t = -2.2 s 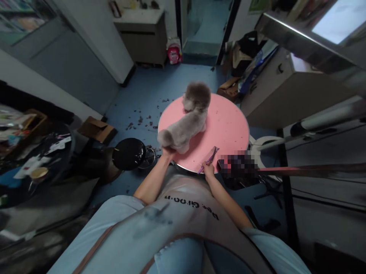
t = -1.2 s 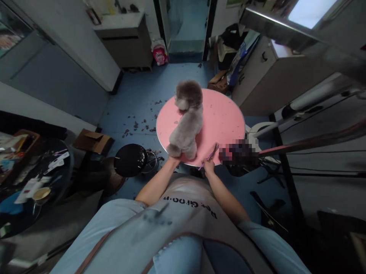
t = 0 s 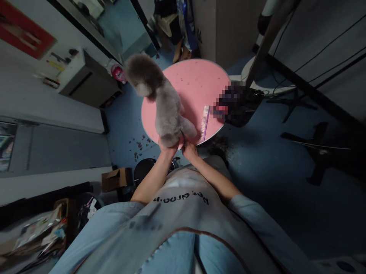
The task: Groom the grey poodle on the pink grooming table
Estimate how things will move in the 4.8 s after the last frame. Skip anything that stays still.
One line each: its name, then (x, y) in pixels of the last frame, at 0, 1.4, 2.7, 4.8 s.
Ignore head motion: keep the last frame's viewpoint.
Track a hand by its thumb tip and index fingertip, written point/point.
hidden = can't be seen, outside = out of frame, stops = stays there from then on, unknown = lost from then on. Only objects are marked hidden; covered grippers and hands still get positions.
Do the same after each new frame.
grooming scissors: (184, 141) (182, 138) (187, 140) (173, 129)
left hand: (161, 132)/(168, 129) (160, 133)/(166, 129) (164, 133)/(168, 130) (174, 114)/(172, 122)
right hand: (183, 147)/(183, 143) (183, 147)/(183, 143) (186, 147)/(185, 144) (159, 137)/(163, 137)

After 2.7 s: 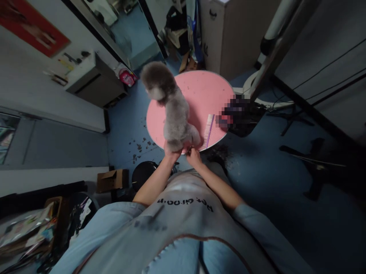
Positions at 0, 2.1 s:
grooming scissors: (190, 146) (178, 134)
left hand: (169, 137)/(174, 135) (182, 121)/(180, 127)
right hand: (188, 153)/(187, 149) (164, 141)/(168, 141)

